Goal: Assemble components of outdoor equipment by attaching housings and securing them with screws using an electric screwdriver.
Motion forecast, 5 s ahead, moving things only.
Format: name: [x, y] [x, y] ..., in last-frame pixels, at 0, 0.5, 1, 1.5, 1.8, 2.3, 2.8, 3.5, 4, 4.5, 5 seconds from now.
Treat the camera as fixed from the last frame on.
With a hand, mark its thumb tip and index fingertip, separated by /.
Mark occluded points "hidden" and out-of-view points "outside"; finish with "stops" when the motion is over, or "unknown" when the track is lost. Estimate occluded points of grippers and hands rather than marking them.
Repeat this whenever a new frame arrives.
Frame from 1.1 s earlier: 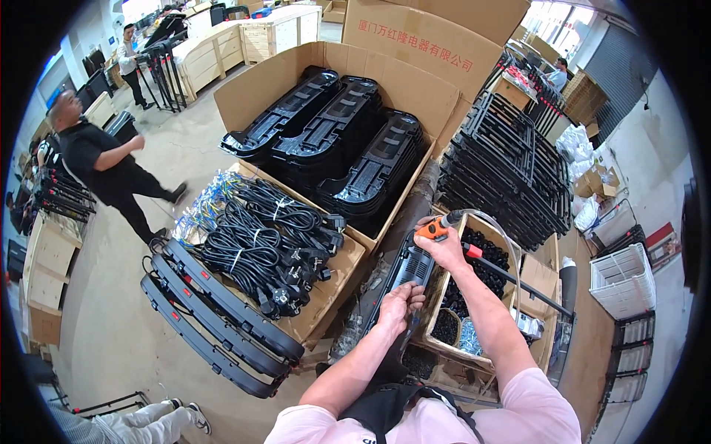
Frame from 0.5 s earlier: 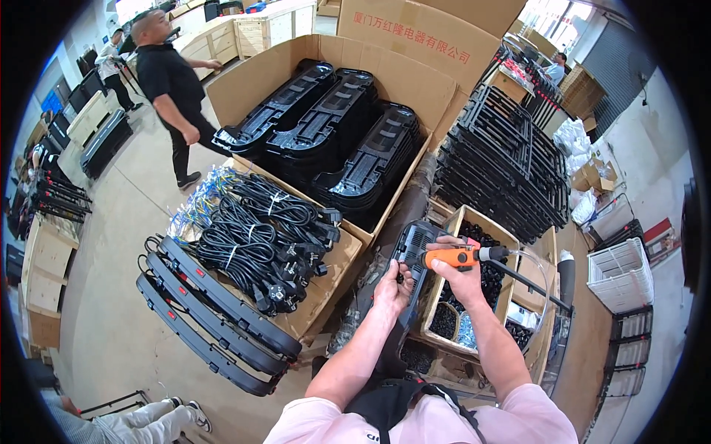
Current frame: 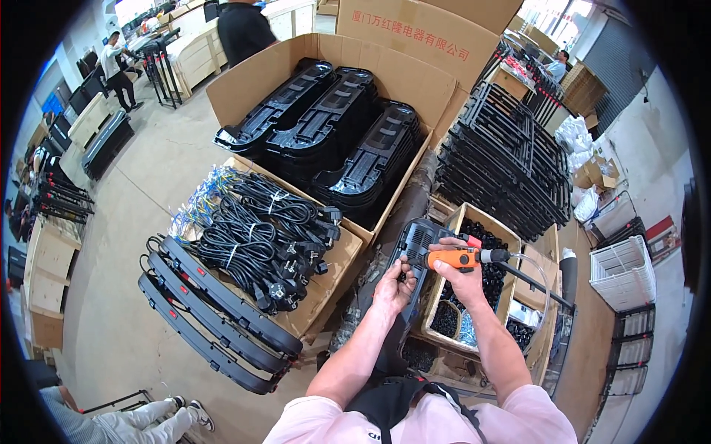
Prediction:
orange electric screwdriver: [457, 259] [447, 245] [441, 241] [432, 231] [453, 289] [458, 314] [454, 316] [424, 311] [410, 312] [437, 325] [435, 333]
left hand: [395, 259]/[403, 259] [421, 283]/[430, 284] [424, 304]/[430, 303] [409, 310]/[418, 311] [390, 302]/[400, 302] [389, 303]/[400, 304] [389, 311]/[404, 309] [389, 333]/[402, 333] [392, 336]/[402, 334] [370, 324]/[382, 324] [370, 324]/[384, 322]
right hand: [437, 265]/[443, 242] [428, 251]/[435, 231] [420, 248]/[426, 229] [415, 244]/[420, 226] [431, 295]/[438, 270] [437, 323]/[443, 298] [432, 325]/[438, 300] [404, 320]/[409, 295] [391, 321]/[391, 304] [415, 335]/[420, 307] [413, 342]/[419, 316]

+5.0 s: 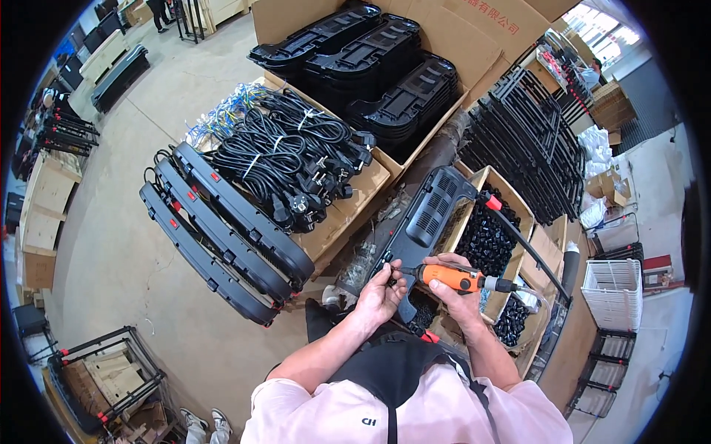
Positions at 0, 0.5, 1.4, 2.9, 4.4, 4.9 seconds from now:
orange electric screwdriver: [455, 279] [438, 272] [460, 286] [436, 324] hidden hidden
black vented housing with tube frame: [425, 219] [425, 219] [425, 219] [379, 211] [406, 224] [363, 213]
left hand: [383, 264]/[398, 264] [385, 267]/[396, 261] [408, 283]/[420, 283] [431, 323]/[408, 324] [422, 316]/[422, 313] [373, 361]/[373, 338]
right hand: [433, 284]/[441, 257] [417, 280]/[424, 254] [436, 289]/[447, 263] [436, 329]/[424, 327] unknown

